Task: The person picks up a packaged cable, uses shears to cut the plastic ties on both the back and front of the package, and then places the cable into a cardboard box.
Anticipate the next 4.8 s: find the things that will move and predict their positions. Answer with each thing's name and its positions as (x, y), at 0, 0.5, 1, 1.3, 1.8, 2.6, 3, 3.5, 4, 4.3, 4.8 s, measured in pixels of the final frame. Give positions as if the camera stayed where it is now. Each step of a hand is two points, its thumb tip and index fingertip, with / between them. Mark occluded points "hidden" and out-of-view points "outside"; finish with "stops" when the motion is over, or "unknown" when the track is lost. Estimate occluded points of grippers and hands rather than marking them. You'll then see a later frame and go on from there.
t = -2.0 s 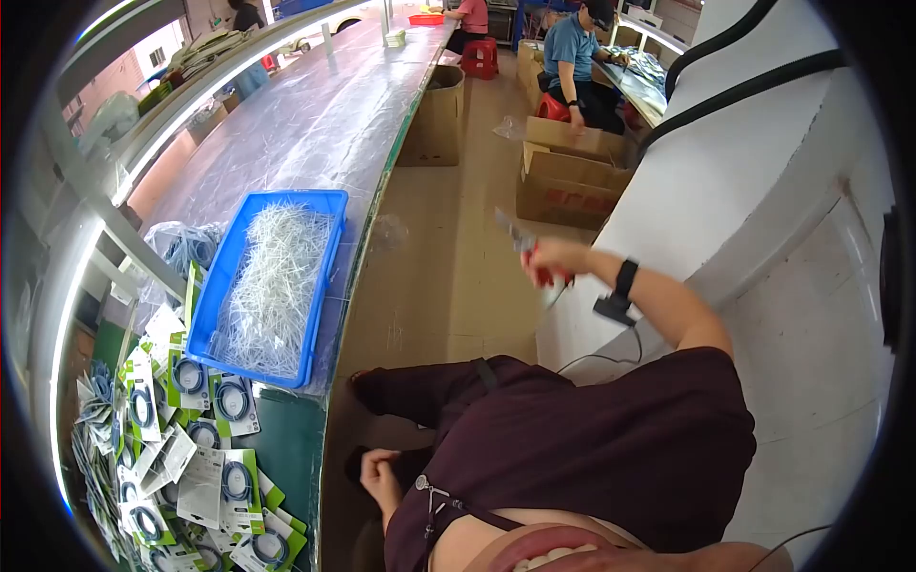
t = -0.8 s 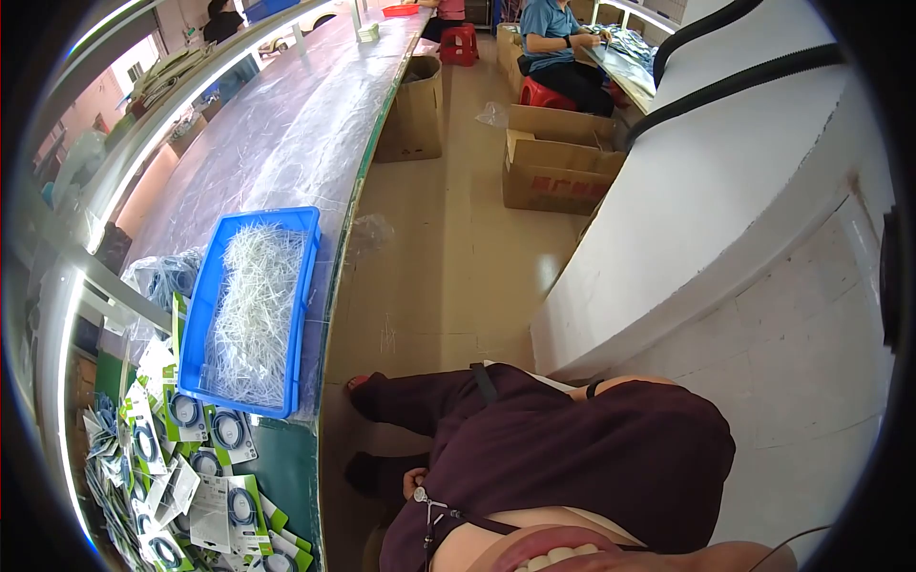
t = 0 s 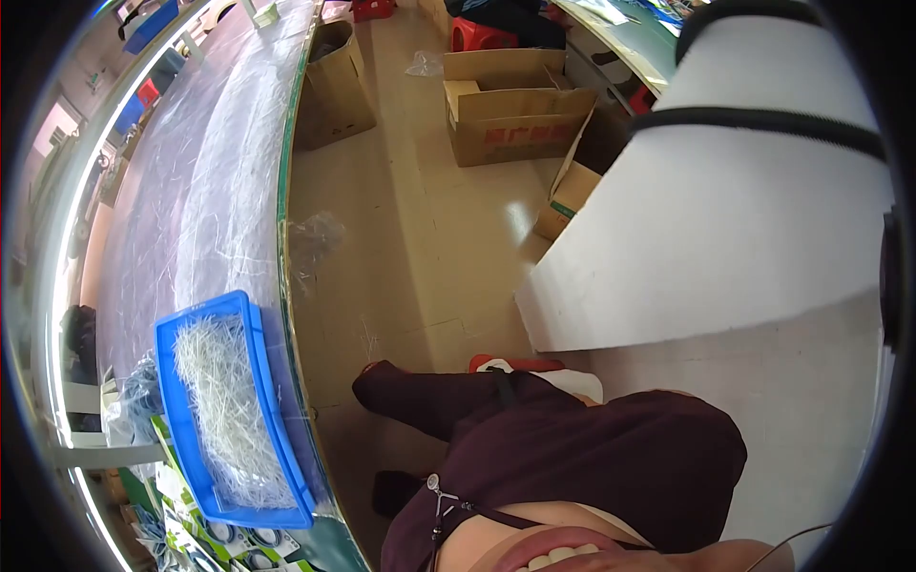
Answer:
red-handled metal shears: hidden hidden hidden (505, 334) (376, 358) (248, 260) (246, 259) (251, 251) (249, 253) (266, 280) (412, 485)
left hand: (434, 461)/(433, 455) (427, 444)/(426, 437) (452, 483)/(447, 474) (471, 507)/(462, 498) (468, 520)/(462, 515) (405, 555)/(416, 534) (382, 540)/(387, 530) (370, 519)/(382, 517) (399, 521)/(395, 530) outside (225, 534)/(229, 565)
right hand: (562, 411)/(568, 403) (599, 401)/(608, 396) (542, 362)/(551, 355) (503, 350)/(510, 346) (362, 370)/(363, 367) (259, 267)/(251, 244) (259, 267)/(251, 242) (259, 268)/(251, 244) (259, 262)/(254, 239) (242, 277)/(238, 259) (425, 492)/(414, 480)

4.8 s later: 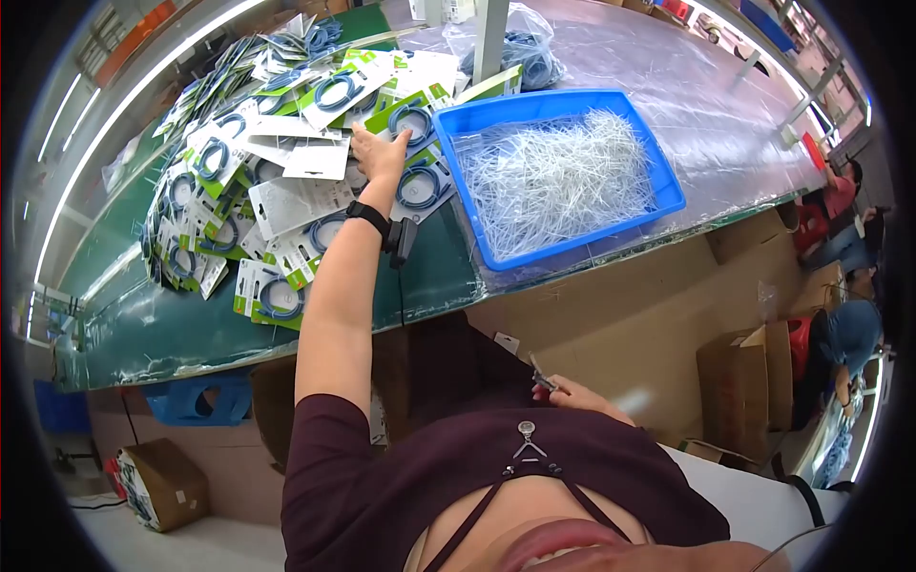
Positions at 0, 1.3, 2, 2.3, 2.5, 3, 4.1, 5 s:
red-handled metal shears: (542, 379) (500, 291) (563, 211) (562, 210) (566, 211) (566, 196) (558, 238) (594, 190)
blue cable on green-white card: (411, 126) (393, 126) (489, 186) (499, 191) (510, 196) (508, 196) (492, 193) (538, 148)
left hand: (407, 134)/(350, 128) (423, 149)/(449, 141) (516, 153)/(510, 122) (530, 160)/(523, 125) (532, 162)/(514, 125) (532, 168)/(531, 141) (506, 156)/(494, 125) (506, 168)/(506, 146)
right hand: (551, 397)/(537, 378) (522, 285)/(514, 258) (557, 233)/(573, 207) (559, 232)/(573, 207) (563, 235)/(572, 212) (566, 227)/(584, 191) (558, 265)/(571, 233) (592, 219)/(617, 187)

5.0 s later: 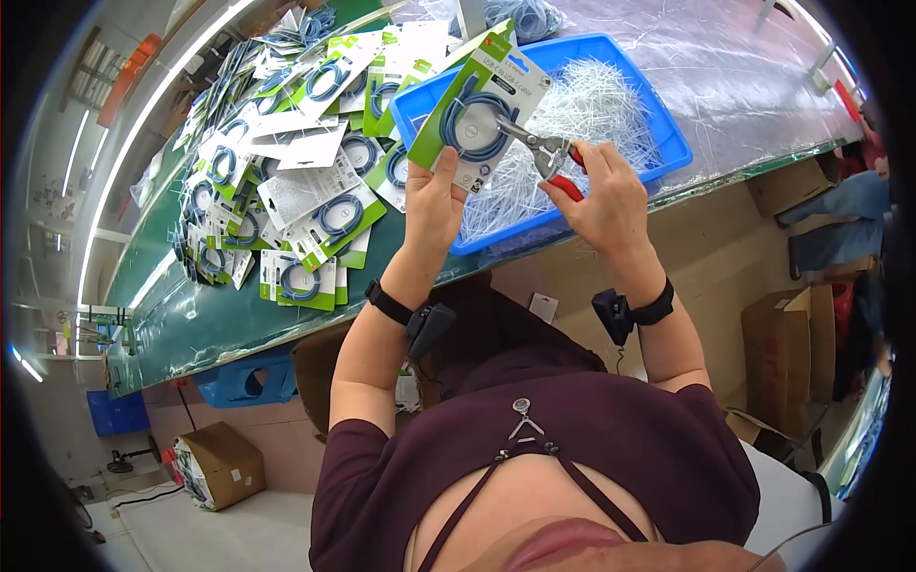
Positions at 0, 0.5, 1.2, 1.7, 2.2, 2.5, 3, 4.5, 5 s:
red-handled metal shears: (548, 153) (521, 180) (521, 193) (518, 196) (518, 201) (578, 160) (594, 131) (553, 167) (531, 225)
blue cable on green-white card: (479, 119) (476, 119) (474, 110) (473, 106) (476, 100) (482, 115) (524, 123) (430, 141) (324, 410)
left hand: (449, 146)/(449, 123) (435, 145)/(435, 113) (442, 150)/(427, 115) (454, 158)/(442, 122) (464, 165)/(455, 124) (435, 145)/(437, 114) (484, 148)/(474, 129) (401, 200)/(415, 182) (343, 434)/(340, 429)
right hand: (549, 185)/(575, 147) (531, 208)/(548, 168) (520, 217)/(531, 200) (519, 215)/(529, 220) (520, 219)/(518, 224) (537, 187)/(534, 173) (562, 132)/(564, 128) (583, 150)/(545, 125) (559, 228)/(515, 223)

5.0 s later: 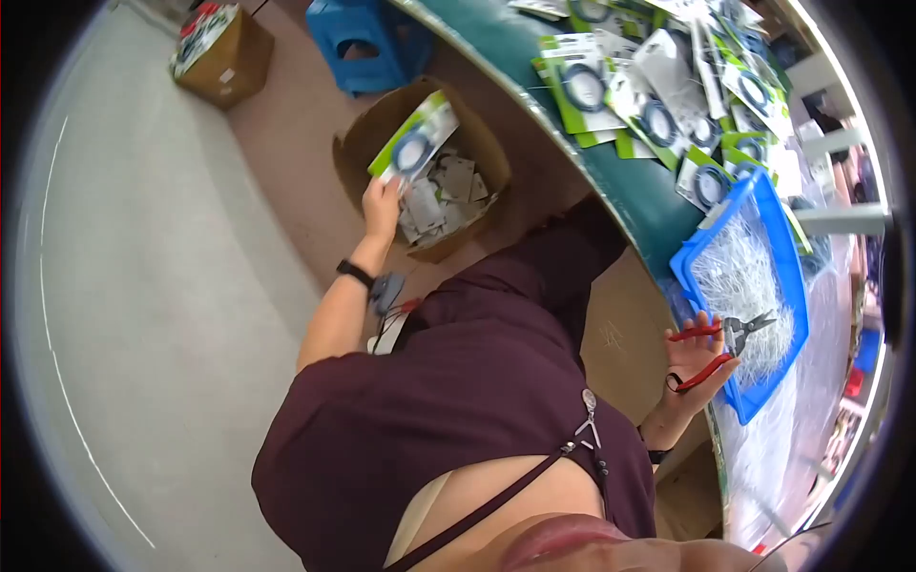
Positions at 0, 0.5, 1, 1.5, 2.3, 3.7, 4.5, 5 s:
red-handled metal shears: (730, 337) (687, 310) (633, 310) (648, 353) (738, 346) (756, 332) (734, 343) (726, 347)
blue cable on green-white card: (414, 144) (400, 163) hidden hidden hidden hidden hidden hidden
blue cable on green-white card: (707, 184) (707, 184) (707, 184) (713, 188) (792, 245) (774, 298) (782, 290) (783, 287)
left hand: (394, 178)/(395, 171) (391, 182)/(399, 182) (692, 199)/(717, 169) (697, 201)/(735, 185) (801, 225)/(791, 251) (776, 278)/(768, 293) (783, 283)/(783, 287) (785, 272)/(785, 285)
right hand: (741, 366)/(719, 318) (710, 337)/(669, 283) (651, 332)/(607, 306) (664, 384)/(630, 330) (720, 360)/(748, 349) (738, 347)/(762, 347) (717, 360)/(743, 358) (716, 358)/(716, 346)

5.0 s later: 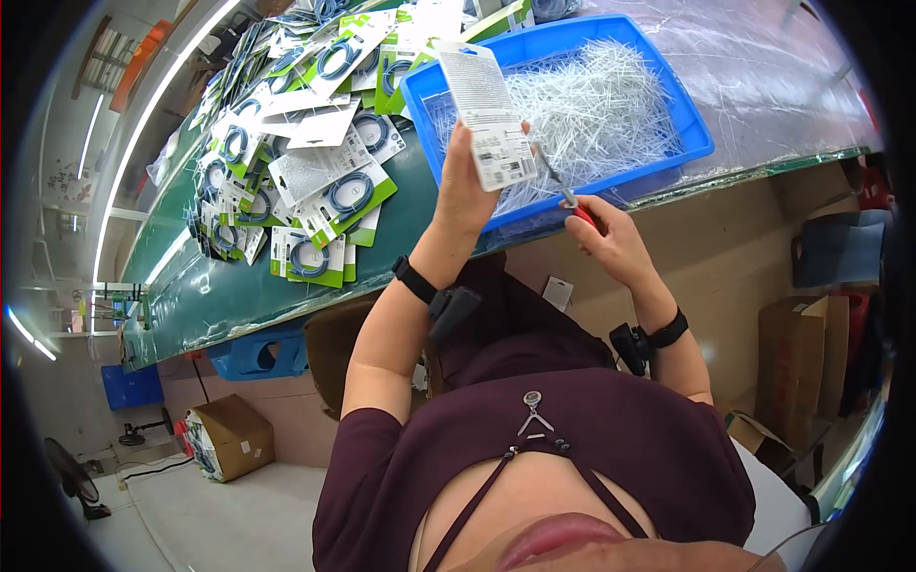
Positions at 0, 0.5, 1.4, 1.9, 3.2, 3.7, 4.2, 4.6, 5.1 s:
red-handled metal shears: (567, 196) (608, 176) (553, 204) (370, 259) (509, 190) (486, 167) (522, 106) (598, 104) (561, 177)
blue cable on green-white card: (487, 116) (336, 275) (318, 371) (358, 318) (378, 178) (415, 172) (355, 190) (317, 372) hidden
left hand: (455, 124)/(495, 102) (333, 330)/(338, 255) (351, 376)/(300, 378) (369, 330)/(346, 290) (390, 197)/(405, 168) (431, 189)/(449, 162) (379, 205)/(385, 178) (326, 387)/(312, 379) (359, 224)/(348, 203)
right hand: (567, 223)/(567, 205) (625, 191)/(576, 180) (548, 223)/(541, 196) (387, 285)/(375, 271) (536, 212)/(531, 165) (506, 184)/(504, 143) (520, 138)/(530, 99) (574, 124)/(592, 90) (557, 206)/(564, 156)

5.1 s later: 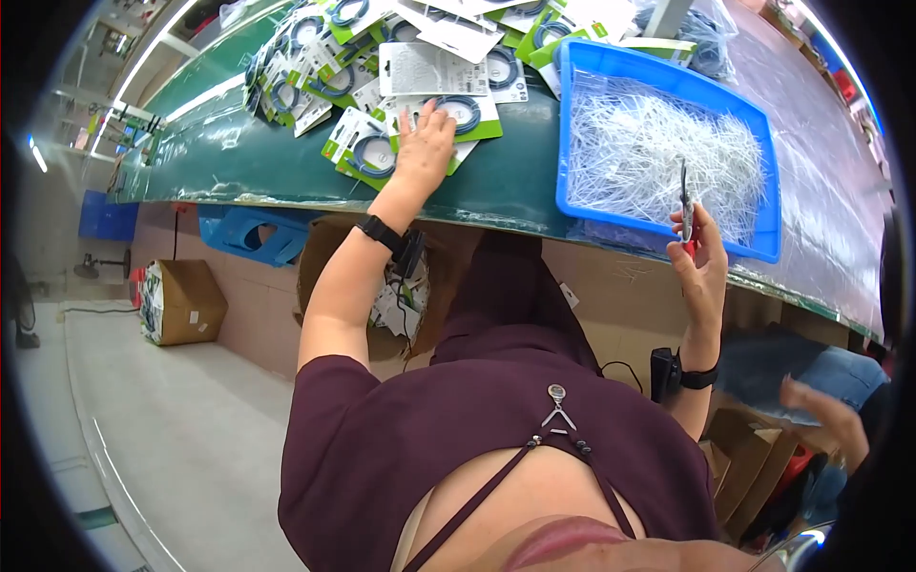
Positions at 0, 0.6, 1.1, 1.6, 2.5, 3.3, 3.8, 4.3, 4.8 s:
red-handled metal shears: (686, 217) (677, 218) (663, 188) (677, 194) (695, 193) (686, 222) (685, 224) (699, 219) (687, 202)
blue cable on green-white card: (451, 117) (437, 87) (585, 119) (639, 146) (670, 187) (674, 188) (670, 183) (619, 163) (625, 169)
left hand: (448, 148)/(450, 122) (409, 91)/(417, 84) (531, 95)/(562, 95) (608, 127)/(622, 125) (644, 163)/(655, 161) (652, 165)/(659, 170) (638, 161)/(651, 164) (625, 141)/(671, 179) (636, 159)/(654, 195)
right hand: (674, 239)/(691, 201) (662, 251)/(678, 203) (657, 219)/(696, 181) (675, 223)/(702, 194) (684, 219)/(711, 198) (682, 250)/(714, 220) (678, 255)/(706, 227) (687, 252)/(724, 215) (682, 240)/(718, 202)

